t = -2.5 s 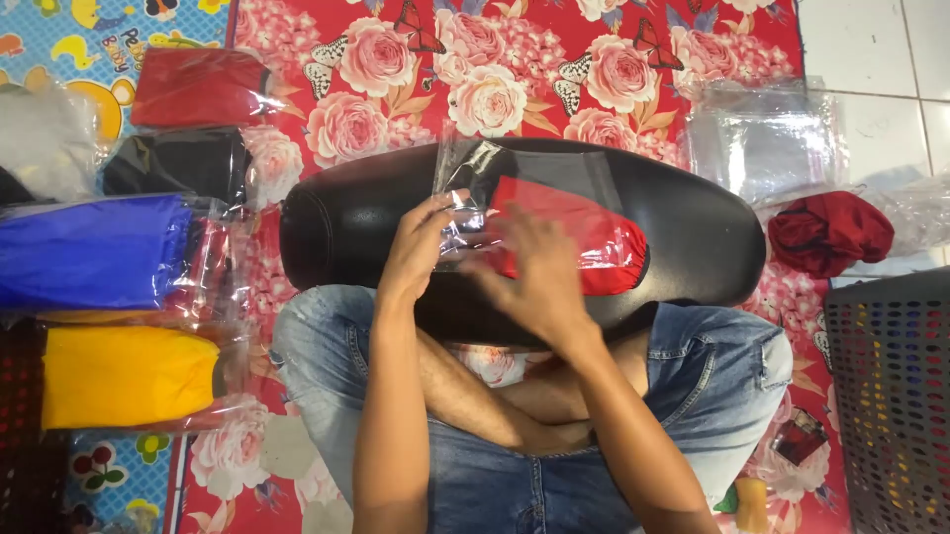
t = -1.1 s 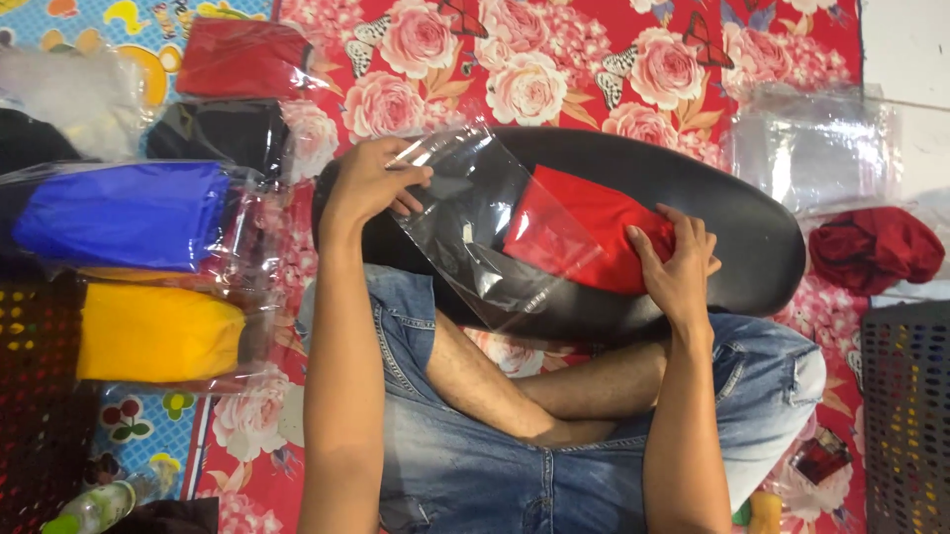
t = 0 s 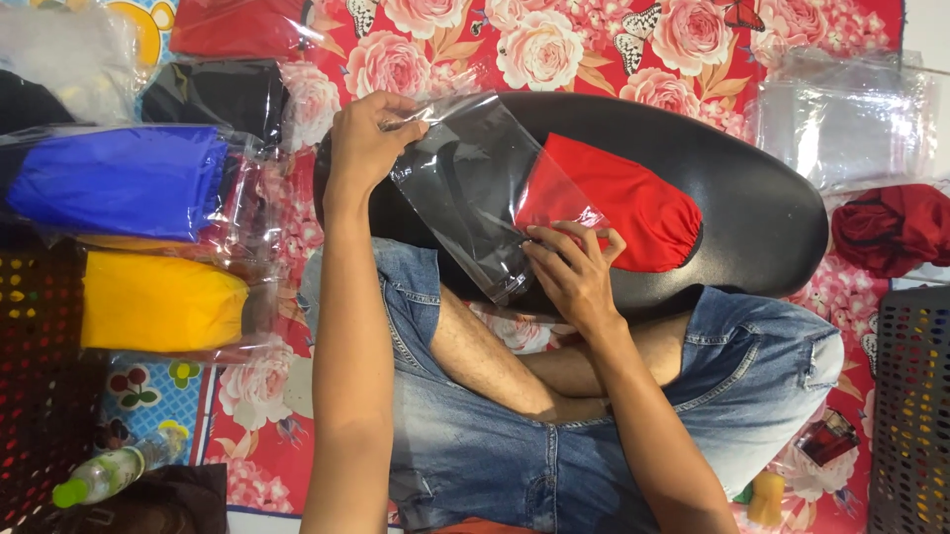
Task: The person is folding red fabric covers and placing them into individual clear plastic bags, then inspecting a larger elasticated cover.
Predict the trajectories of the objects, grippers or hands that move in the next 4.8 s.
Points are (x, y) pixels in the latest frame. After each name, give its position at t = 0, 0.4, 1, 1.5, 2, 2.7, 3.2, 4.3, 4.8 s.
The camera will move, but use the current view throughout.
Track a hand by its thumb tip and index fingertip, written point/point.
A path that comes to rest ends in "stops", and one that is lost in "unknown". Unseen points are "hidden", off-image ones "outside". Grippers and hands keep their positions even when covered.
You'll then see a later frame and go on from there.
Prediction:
clear plastic bag: (490, 193) (488, 197) (488, 199) (491, 196) (486, 197) (465, 220) (492, 237) (470, 181) (464, 181)
left hand: (428, 128)/(417, 108) (424, 130)/(418, 109) (419, 134)/(414, 110) (419, 135)/(413, 111) (414, 120)/(407, 99) (386, 141)/(383, 106) (349, 149)/(408, 167) (479, 62)/(458, 65) (455, 84)/(415, 97)
right hand: (532, 247)/(529, 246) (531, 251)/(528, 253) (529, 259)/(522, 253) (538, 254)/(533, 251) (536, 257)/(531, 252) (560, 273)/(556, 245) (615, 244)/(591, 226) (525, 250)/(519, 233) (511, 247)/(495, 239)

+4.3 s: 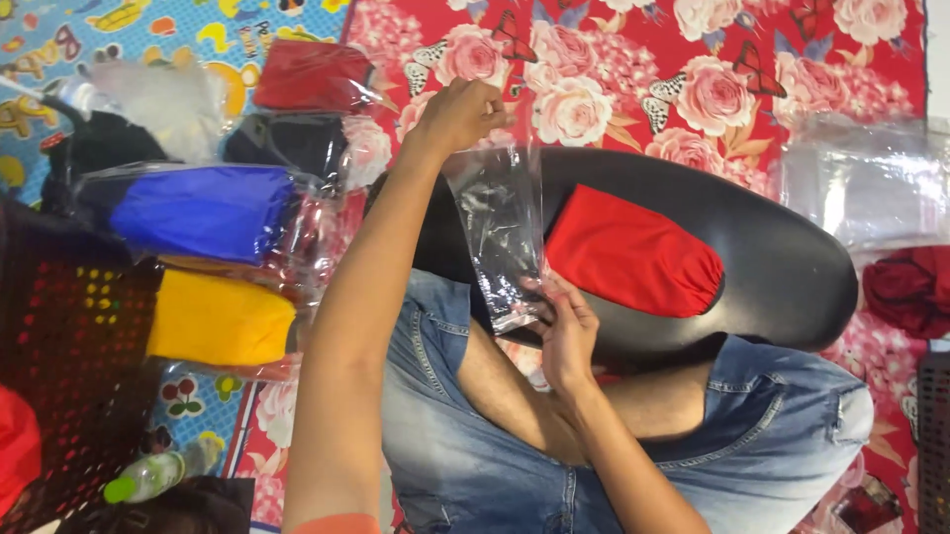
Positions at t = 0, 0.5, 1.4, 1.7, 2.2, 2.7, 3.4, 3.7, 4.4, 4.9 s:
folded red fabric cover: (634, 252) (634, 252) (634, 252) (624, 254) (652, 301) (668, 318) (658, 309) (656, 309) (675, 316) (675, 317)
left hand: (513, 120)/(494, 123) (491, 139)/(455, 148) (528, 175)/(524, 177) (608, 320)/(604, 316) (627, 301)/(622, 307) (649, 294)/(630, 306) (632, 289)/(621, 296) (627, 287)/(611, 282) (583, 280)/(589, 300) (592, 278)/(590, 288)
right hand: (546, 288)/(542, 272) (534, 284)/(519, 277) (674, 276)/(720, 246) (659, 262)/(682, 256) (680, 306)/(680, 294) (740, 357)/(711, 330) (690, 340)/(690, 339) (691, 337)/(699, 342) (720, 337)/(721, 341) (716, 342)/(721, 344)

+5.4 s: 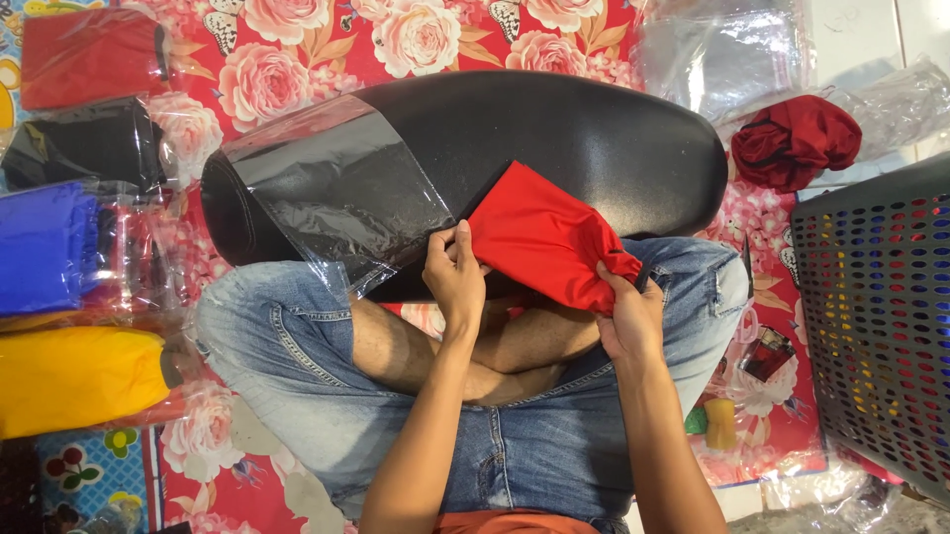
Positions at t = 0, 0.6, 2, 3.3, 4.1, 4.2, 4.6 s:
folded red fabric cover: (552, 237) (557, 243) (467, 315) (474, 269) (452, 258) (443, 260) (422, 249)
clear plastic bag: (338, 190) (343, 194) (334, 185) (349, 185) (353, 199) (356, 205) (360, 207)
left hand: (466, 225)/(470, 234) (461, 246)/(454, 239) (362, 254)/(376, 245) (384, 256)/(393, 246) (437, 274)/(438, 272) (447, 281)/(449, 281) (463, 285)/(461, 288)
right hand: (599, 261)/(604, 260) (614, 275)/(616, 261) (533, 305)/(522, 287) (540, 274)/(536, 256) (506, 284)/(512, 267) (495, 283)/(501, 268) (464, 279)/(469, 281)

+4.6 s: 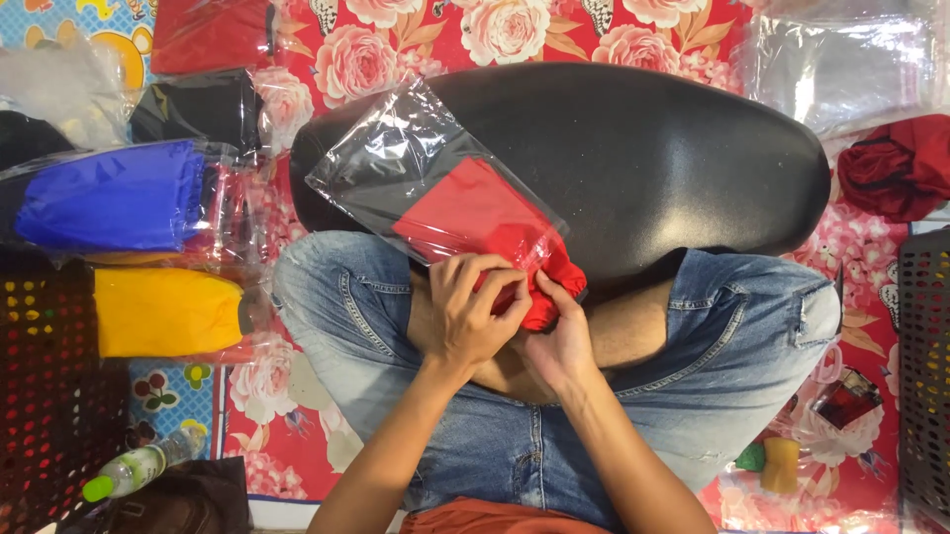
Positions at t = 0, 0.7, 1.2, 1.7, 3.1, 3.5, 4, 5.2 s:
folded red fabric cover: (487, 234) (482, 227) (455, 217) (451, 206) (552, 197) (551, 185) (549, 176) (534, 158)
clear plastic bag: (435, 185) (441, 193) (424, 192) (421, 193) (549, 195) (549, 193) (548, 190) (532, 174)
left hand: (523, 275)/(521, 277) (484, 307)/(437, 281) (459, 240)/(444, 240) (483, 218)/(433, 232) (574, 256)/(548, 243) (569, 253)/(548, 245) (563, 256)/(547, 244) (543, 249)/(523, 238)
right hand: (525, 269)/(530, 272) (548, 243)/(539, 251) (523, 227)/(519, 233) (522, 212)/(525, 227) (619, 244)/(621, 242) (617, 222)/(606, 222) (614, 228)/(607, 218) (579, 258)/(590, 250)

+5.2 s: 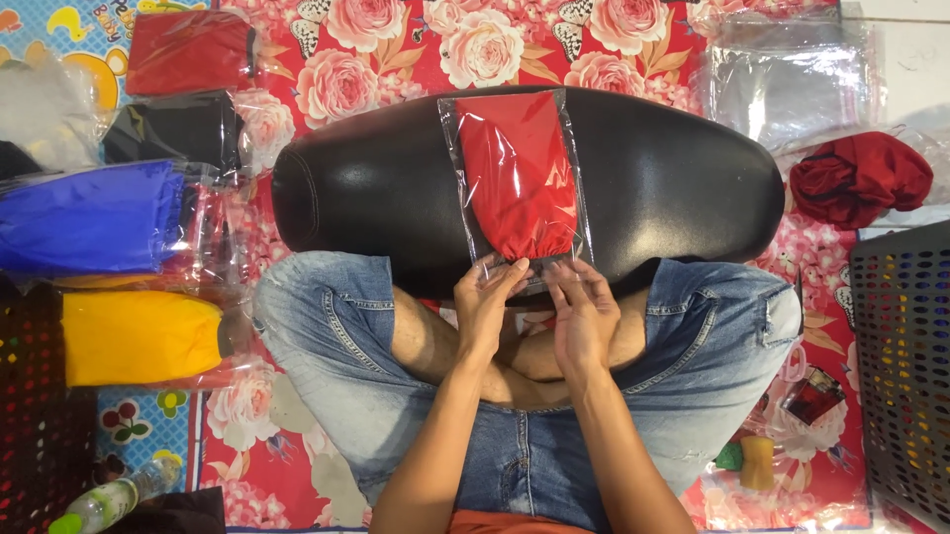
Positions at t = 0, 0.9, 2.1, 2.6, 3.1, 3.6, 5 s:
right hand: (563, 270)/(573, 261) (472, 223)/(471, 171) (461, 189)/(477, 131) stops

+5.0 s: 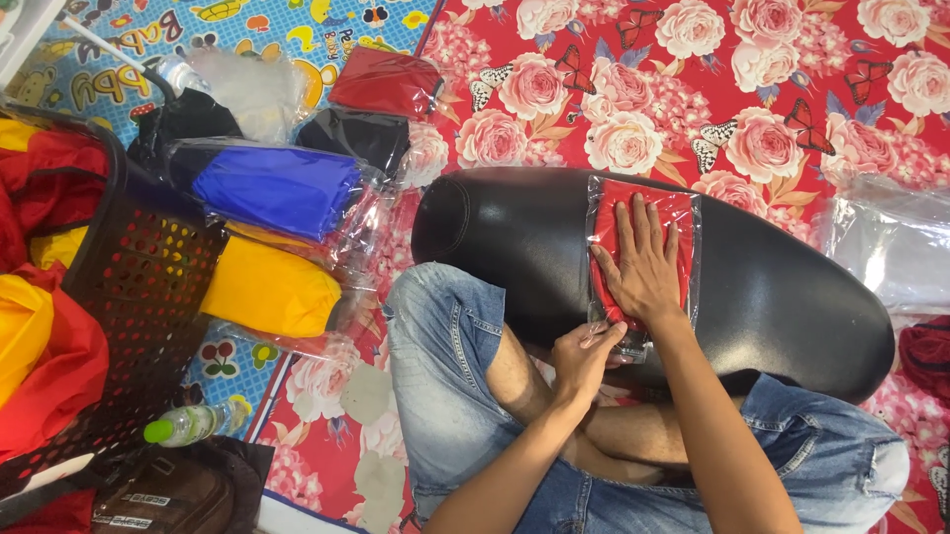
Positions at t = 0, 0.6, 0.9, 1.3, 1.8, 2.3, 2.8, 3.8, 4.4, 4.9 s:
folded red fabric cover: (643, 254) (642, 254) (642, 254) (643, 255) (644, 255) (646, 257) (612, 244) (556, 194) (370, 55) (376, 78)
clear plastic bag: (643, 264) (642, 264) (642, 264) (643, 264) (642, 265) (642, 269) (597, 255) (537, 200) (362, 57) (359, 75)
left hand: (631, 326)/(615, 325) (626, 326)/(616, 324) (629, 326)/(621, 324) (634, 326)/(625, 324) (624, 323)/(622, 320) (627, 322)/(619, 323) (549, 272)/(541, 273) (512, 189)/(498, 185) (346, 46)/(329, 50) (340, 57)/(325, 53)
right hand: (592, 248)/(619, 205) (592, 248)/(619, 205) (592, 247)/(618, 204) (600, 244)/(629, 205) (730, 314)/(738, 320) (703, 324)/(663, 323) (613, 294)/(602, 307) (585, 287)/(564, 302) (556, 285)/(561, 305) (554, 286)/(559, 305)

